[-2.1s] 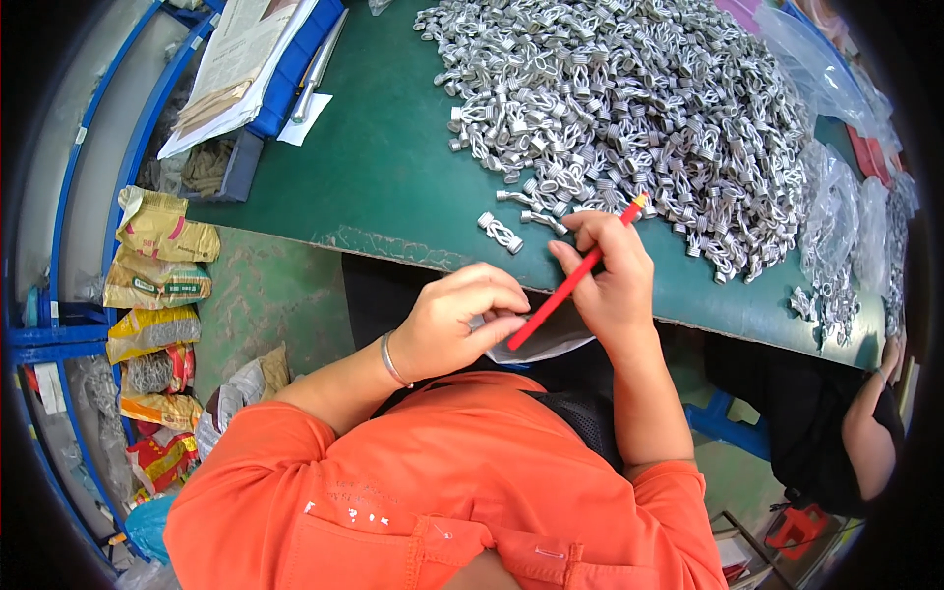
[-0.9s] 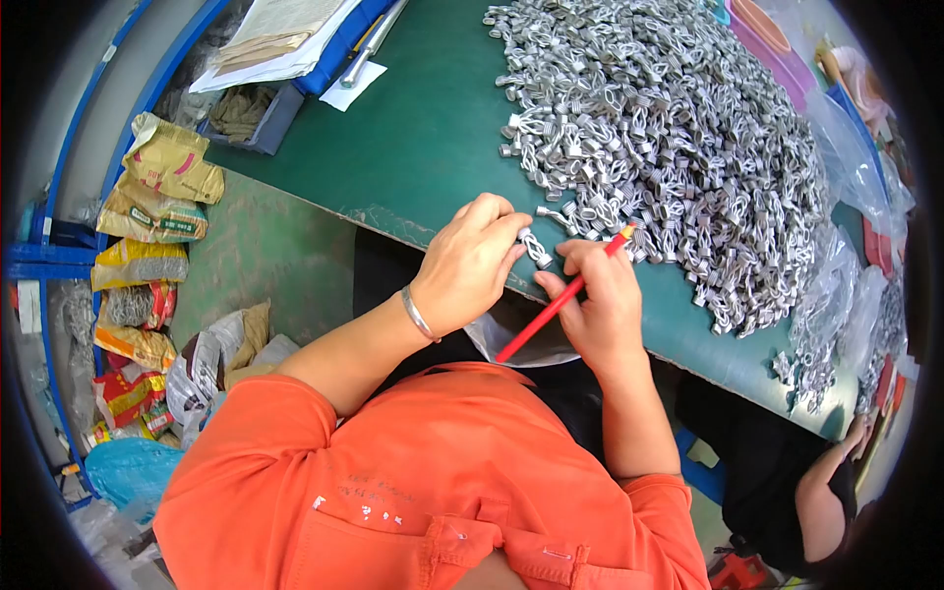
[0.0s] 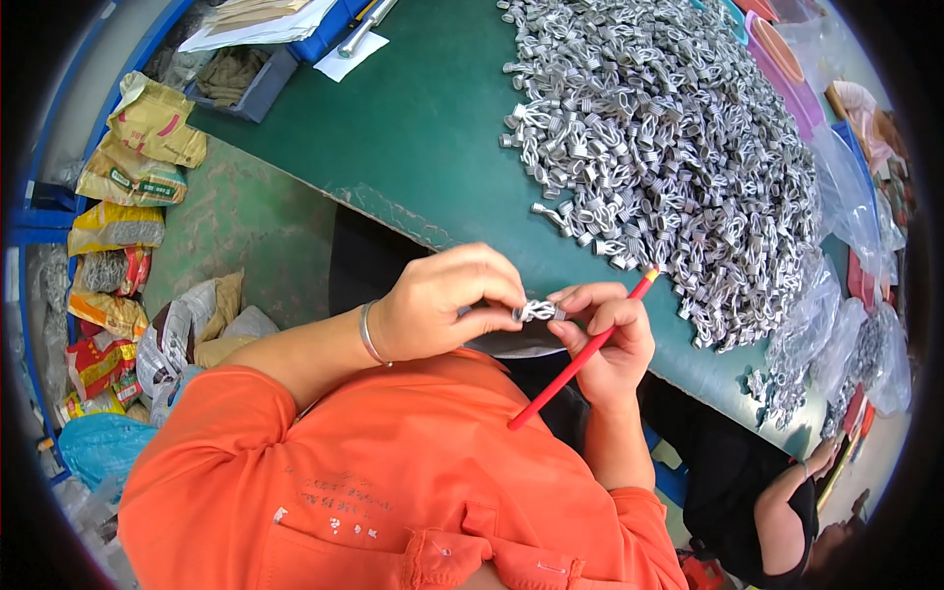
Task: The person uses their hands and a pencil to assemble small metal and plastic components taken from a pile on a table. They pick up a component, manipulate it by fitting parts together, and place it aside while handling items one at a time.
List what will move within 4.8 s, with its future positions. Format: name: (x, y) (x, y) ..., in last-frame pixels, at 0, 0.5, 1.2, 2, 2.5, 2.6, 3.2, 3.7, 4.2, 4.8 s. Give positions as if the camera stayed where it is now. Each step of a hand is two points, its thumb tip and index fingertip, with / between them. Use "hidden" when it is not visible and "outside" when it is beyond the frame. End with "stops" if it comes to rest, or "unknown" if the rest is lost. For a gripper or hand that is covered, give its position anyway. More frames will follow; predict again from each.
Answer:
red pencil: (584, 351) (584, 304) (595, 344) (603, 272) (613, 327) (608, 331) (596, 378) (596, 347) (598, 374) (609, 359)
silver knot-shaped metal piece: (552, 217) (551, 230) (558, 289) hidden hidden hidden hidden hidden hidden hidden
silver knot-shaped metal piece: hidden hidden hidden (566, 251) (579, 274) (575, 277) (552, 327) hidden hidden hidden
silver knot-shaped metal piece: hidden hidden hidden hidden hidden hidden (567, 265) (562, 288) (555, 322) hidden
silver knot-shaped metal piece: hidden hidden hidden hidden hidden hidden (610, 276) (610, 276) (610, 276) (572, 308)
left hand: (512, 322)/(513, 303) (529, 223)/(534, 211) (529, 294)/(531, 273) (557, 253)/(569, 229) (555, 275)/(569, 249) (553, 273)/(562, 252) (527, 338)/(531, 319) (528, 296)/(540, 255) (528, 324)/(539, 308) (535, 318)/(547, 282)
right hand: (554, 321)/(593, 326) (573, 272)/(595, 276) (570, 308)/(609, 312) (595, 253)/(617, 252) (605, 280)/(628, 285) (601, 284)/(623, 285) (566, 340)/(609, 346) (587, 298)/(611, 311) (570, 342)/(605, 347) (594, 317)/(622, 326)

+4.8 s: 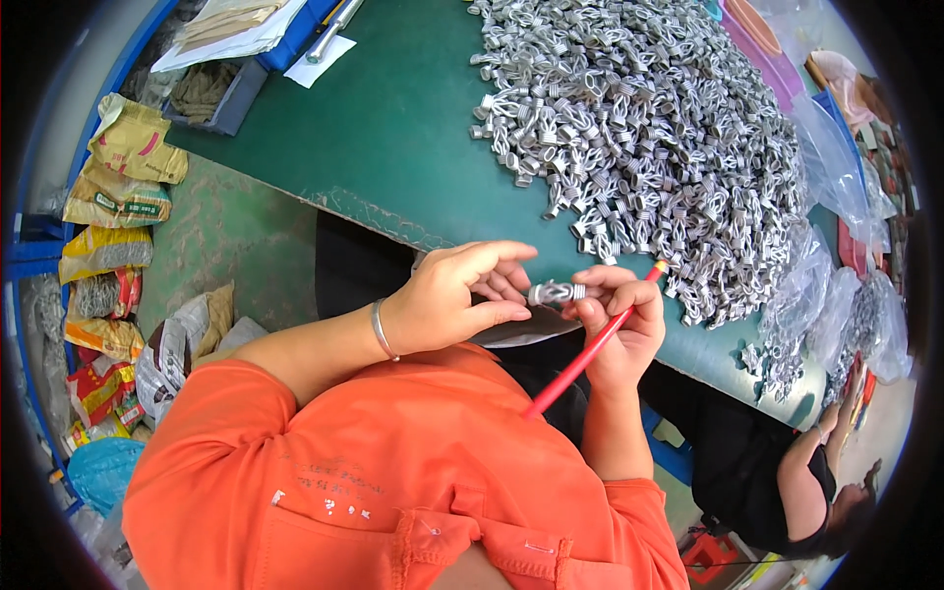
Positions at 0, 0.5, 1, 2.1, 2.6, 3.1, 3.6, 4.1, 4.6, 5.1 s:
red pencil: (597, 342) (581, 349) (609, 308) (595, 311) (589, 346) (580, 346) (587, 272) (613, 339) (582, 322) (581, 312)
silver knot-shaped metal piece: (556, 294) (539, 303) hidden hidden hidden hidden hidden hidden hidden hidden
silver knot-shaped metal piece: hidden hidden (599, 251) (596, 260) (544, 293) (539, 295) hidden hidden hidden hidden
silver knot-shaped metal piece: hidden hidden hidden (586, 220) (586, 220) (586, 220) (585, 226) (551, 279) hidden hidden
silver knot-shaped metal piece: hidden hidden hidden hidden hidden hidden (556, 203) (556, 203) (556, 203) (534, 250)
left hand: (520, 305)/(529, 269) (522, 309)/(530, 288) (511, 323)/(524, 295) (508, 320)/(525, 296) (518, 302)/(527, 275) (512, 303)/(517, 280) (498, 315)/(505, 304) (519, 281)/(531, 260) (500, 331)/(501, 323) (496, 270)/(509, 242)
right hand: (579, 301)/(608, 308) (563, 314)/(598, 323) (609, 265)/(628, 283) (587, 263)/(608, 277) (565, 300)/(600, 309) (556, 309)/(597, 317) (579, 237)/(599, 243) (584, 280)/(604, 282) (559, 279)/(586, 289) (554, 259)/(586, 279)

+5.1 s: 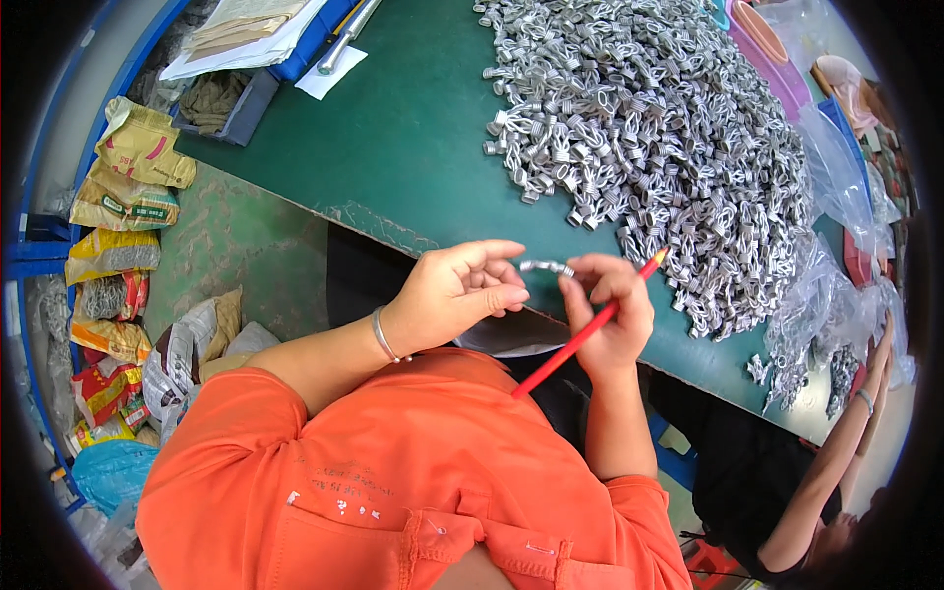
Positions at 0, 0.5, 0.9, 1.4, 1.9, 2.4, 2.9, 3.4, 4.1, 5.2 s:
red pencil: (590, 327) (591, 347) (600, 322) (602, 287) (608, 333) (620, 326) (626, 357) (610, 323) (598, 337) (598, 340)
silver knot-shaped metal piece: (546, 267) (541, 300) (523, 325) hidden hidden hidden hidden hidden hidden hidden
silver knot-shaped metal piece: hidden hidden hidden hidden (578, 280) (538, 321) hidden hidden hidden hidden
silver knot-shaped metal piece: hidden hidden hidden hidden (611, 264) (611, 264) (583, 300) (524, 321) hidden hidden
left hand: (508, 286)/(520, 259) (520, 312)/(528, 284) (509, 334)/(518, 319) (507, 295)/(515, 281) (559, 290)/(571, 256) (520, 321)/(538, 306) (553, 314)/(567, 281) (511, 322)/(525, 311) (537, 291)/(554, 253) (533, 300)/(542, 269)
right hand: (565, 276)/(595, 296) (563, 310)/(596, 309) (584, 279)/(614, 290) (590, 249)/(615, 259) (583, 295)/(617, 299) (606, 295)/(636, 299) (607, 305)/(629, 310) (590, 298)/(623, 303) (568, 311)/(611, 303) (573, 313)/(620, 306)

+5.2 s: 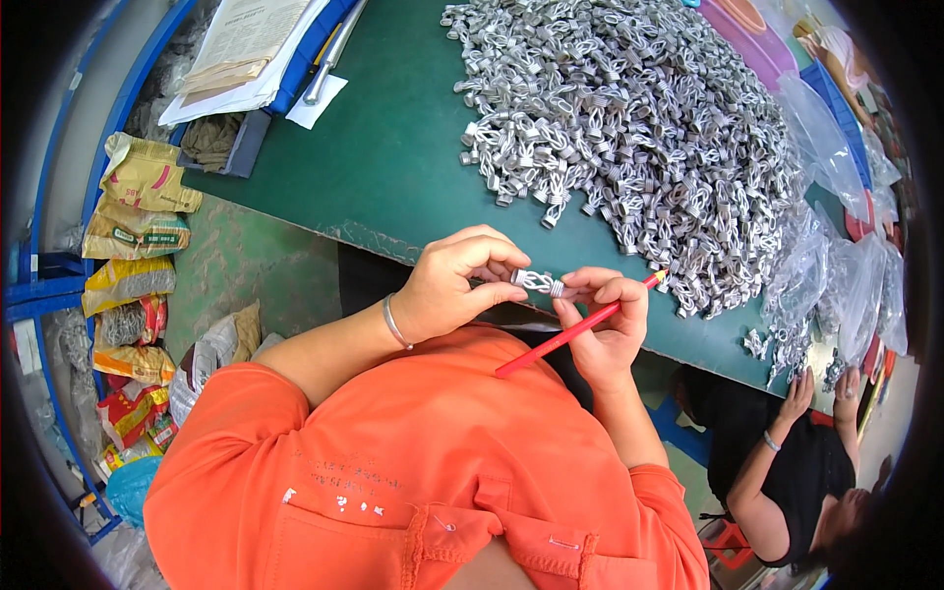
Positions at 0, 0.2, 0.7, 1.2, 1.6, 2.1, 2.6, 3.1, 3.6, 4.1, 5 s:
red pencil: (580, 326) (580, 328) (580, 325) (571, 328) (580, 332) (578, 332) (577, 325) (568, 323) (572, 267) (608, 317) (530, 225)
silver knot-shaped metal piece: (555, 209) (555, 209) (555, 209) (555, 209) (555, 209) (555, 209) (555, 209) (555, 209) (555, 209) (542, 270) hidden
left hand: (517, 294)/(522, 265) (517, 287)/(524, 264) (519, 277)/(522, 277) (524, 275)/(510, 287) (525, 278)/(515, 288) (522, 275)/(509, 289) (516, 292)/(529, 269) (518, 313)/(530, 284) (490, 338)/(503, 313) (517, 282)/(523, 254) (464, 269)/(463, 233)
right hand: (555, 302)/(598, 293) (554, 298)/(595, 288) (570, 284)/(587, 285) (559, 288)/(582, 289) (569, 285)/(586, 284) (569, 284)/(585, 283) (564, 287)/(585, 281) (547, 306)/(583, 300) (554, 240)/(581, 240) (572, 264)/(596, 270) (511, 227)/(507, 191)

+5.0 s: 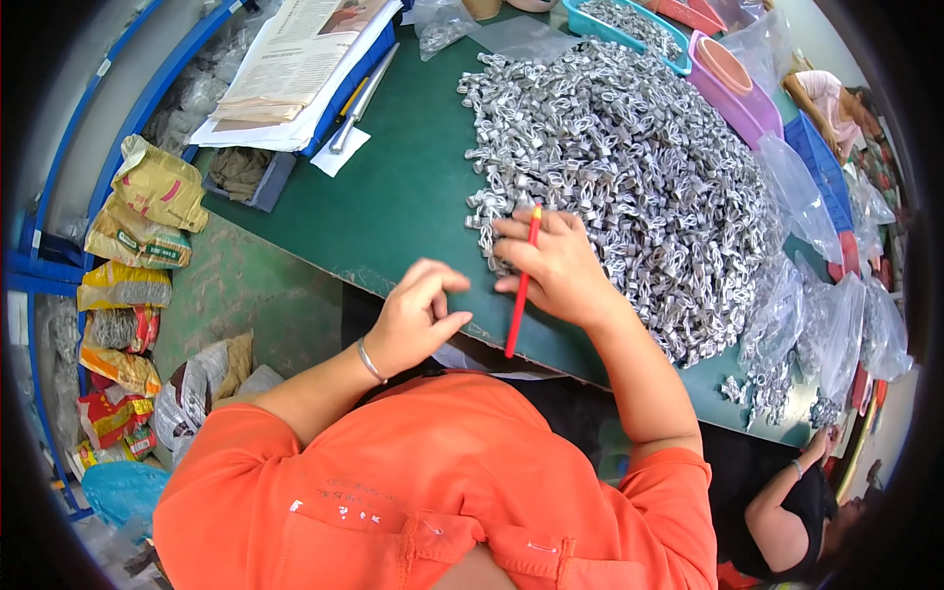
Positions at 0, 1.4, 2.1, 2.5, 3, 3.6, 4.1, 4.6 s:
red pencil: (524, 283) (582, 389) (579, 394) (579, 382) (573, 377) (587, 354) stops
silver knot-shaped metal piece: hidden (554, 345) (553, 352) (514, 363) hidden hidden hidden hidden
silver knot-shaped metal piece: hidden (555, 328) (555, 328) (555, 328) (548, 351) (494, 129) hidden hidden
left hand: (463, 319)/(464, 287) (533, 350)/(548, 334) (528, 358)/(537, 336) (501, 372)/(510, 362) (528, 360)/(536, 344) (475, 131)/(484, 131) outside (463, 30)/(461, 23)
right hand: (507, 284)/(505, 251) (577, 355)/(587, 369) (563, 368)/(596, 369) (574, 354)/(586, 360) (560, 353)/(587, 354) (587, 330)/(599, 336) stops

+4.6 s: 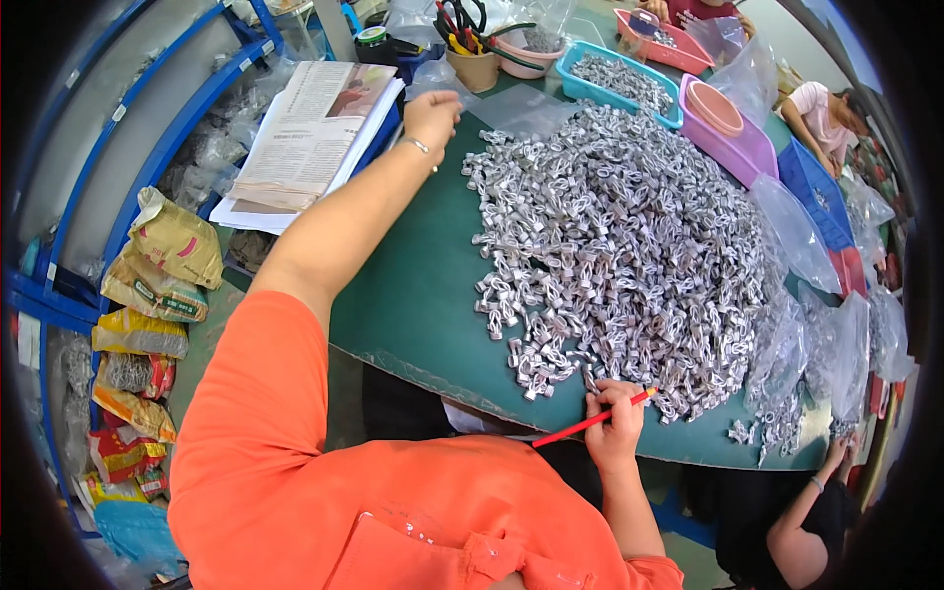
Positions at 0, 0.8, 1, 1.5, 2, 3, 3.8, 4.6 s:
red pencil: (593, 419) (589, 448) (584, 451) (607, 416) (584, 458) (584, 435) (581, 455) (573, 447)
silver knot-shaped metal piece: (590, 379) (559, 411) (561, 414) hidden hidden hidden hidden hidden
silver knot-shaped metal piece: hidden (602, 378) (602, 378) (602, 378) (559, 414) hidden hidden hidden
silver knot-shaped metal piece: hidden hidden hidden hidden hidden (554, 400) (544, 419) hidden
silver knot-shaped metal piece: hidden hidden hidden hidden hidden hidden (556, 396) (552, 417)
left hand: (460, 105)/(458, 98) (540, 415)/(550, 397) (540, 422)/(550, 403) (513, 438)/(523, 420) (538, 424)/(550, 400) (523, 412)/(532, 393) (521, 420)/(530, 405) (530, 416)/(536, 405)
right hand: (595, 396)/(603, 401) (582, 412)/(595, 411) (566, 426)/(598, 427) (609, 391)/(623, 400) (575, 423)/(596, 427) (578, 397)/(594, 402) (569, 428)/(593, 433) (561, 421)/(585, 429)

